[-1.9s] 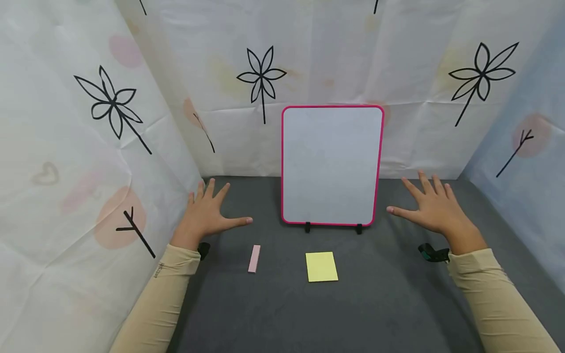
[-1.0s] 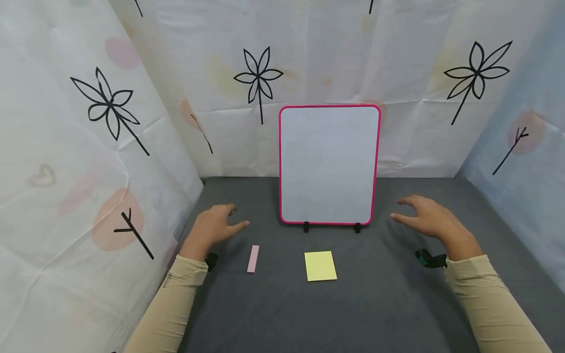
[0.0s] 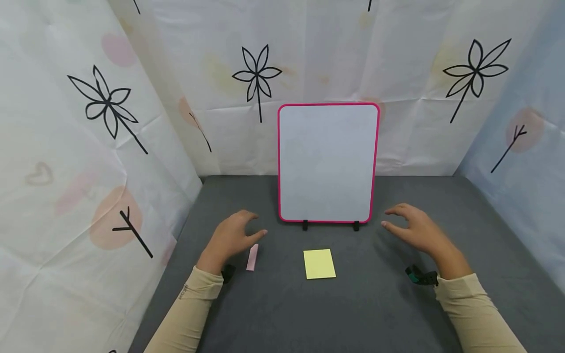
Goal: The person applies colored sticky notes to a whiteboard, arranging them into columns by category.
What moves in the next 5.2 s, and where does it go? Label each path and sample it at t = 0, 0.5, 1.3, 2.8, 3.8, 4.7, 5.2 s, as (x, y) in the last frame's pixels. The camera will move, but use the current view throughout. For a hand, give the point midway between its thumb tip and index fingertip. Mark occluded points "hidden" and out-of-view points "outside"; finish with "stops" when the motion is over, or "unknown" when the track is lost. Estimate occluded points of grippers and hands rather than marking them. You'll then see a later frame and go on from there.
left hand: (260, 227) (273, 238) (295, 252) (305, 268) stops
right hand: (385, 221) (372, 230) (351, 244) (328, 269) stops

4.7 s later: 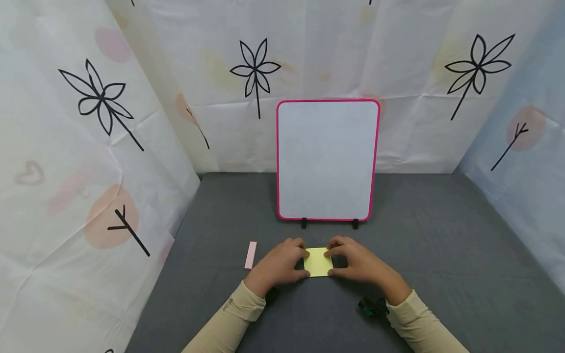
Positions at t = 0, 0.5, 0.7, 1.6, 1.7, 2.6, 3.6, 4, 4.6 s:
yellow square sticky note: (318, 262) (317, 261) (317, 261) (318, 258) (318, 258) (316, 254) (319, 251) stops
right hand: (325, 268) (325, 267) (325, 267) (322, 269) (322, 267) (321, 257) (322, 254) (323, 250) (325, 247)

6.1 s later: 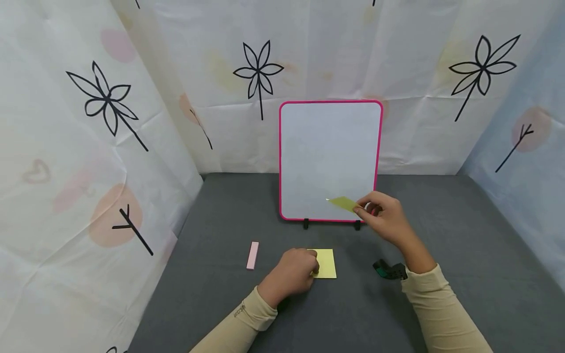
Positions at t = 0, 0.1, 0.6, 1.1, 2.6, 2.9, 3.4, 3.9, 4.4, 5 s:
yellow square sticky note: (343, 203) (346, 200) (350, 184) (352, 174) (351, 185) stops
left hand: (311, 274) (311, 274) (312, 275) (312, 276) (316, 280) (318, 278) (319, 272) (328, 243) (338, 205) (341, 192)
right hand: (355, 211) (357, 208) (364, 193) (365, 184) (355, 196) (354, 196) (353, 194) stops

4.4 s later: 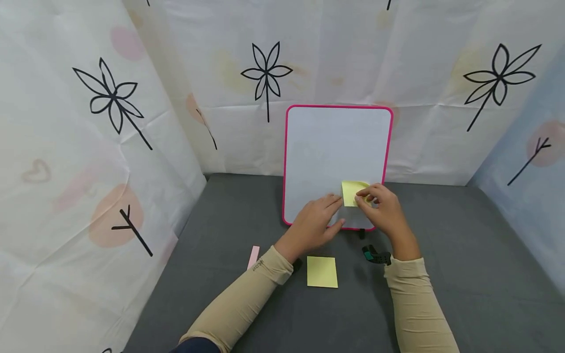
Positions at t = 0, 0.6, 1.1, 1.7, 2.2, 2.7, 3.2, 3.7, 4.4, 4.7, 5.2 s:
left hand: (344, 212) (347, 199) (346, 201) stops
right hand: (357, 199) (357, 199) (357, 198) (352, 191) (350, 189) (357, 191) (370, 189) (371, 189) (362, 194) (354, 197) (339, 215)

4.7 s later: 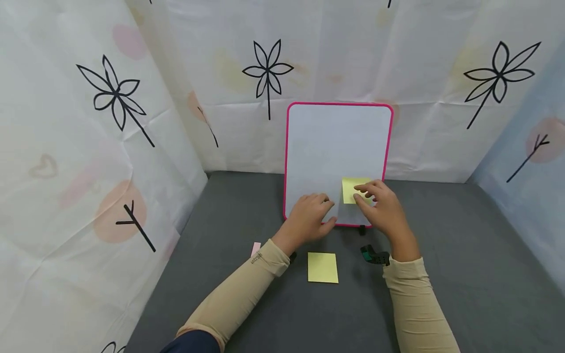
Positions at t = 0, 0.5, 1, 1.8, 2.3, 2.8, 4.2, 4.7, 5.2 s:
left hand: (333, 213) (326, 229) (318, 245) (317, 265) (316, 272) (316, 274) (314, 277) (314, 275) (313, 271)
right hand: (354, 194) (340, 212) (333, 235) (326, 260) (325, 266) stops

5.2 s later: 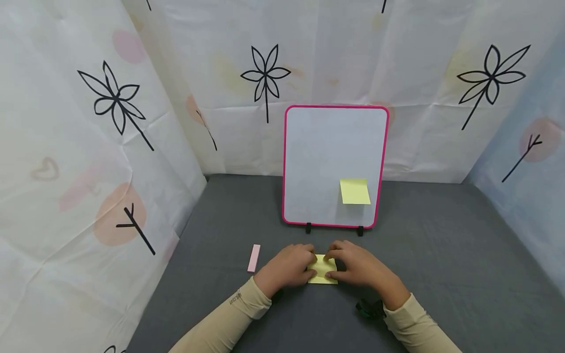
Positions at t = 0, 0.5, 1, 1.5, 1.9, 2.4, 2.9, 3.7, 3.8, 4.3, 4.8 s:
yellow square sticky note: (322, 268) (322, 264) (321, 261) (322, 260) (322, 258) (324, 258) (325, 255) (326, 254) stops
left hand: (312, 272) (315, 265) (318, 262) (323, 269) (323, 272) (318, 277) (310, 279) stops
right hand: (325, 272) (322, 271) (323, 268) (325, 262) (325, 261) (327, 261) (327, 258) (329, 256) (329, 256) (330, 253) (332, 251)

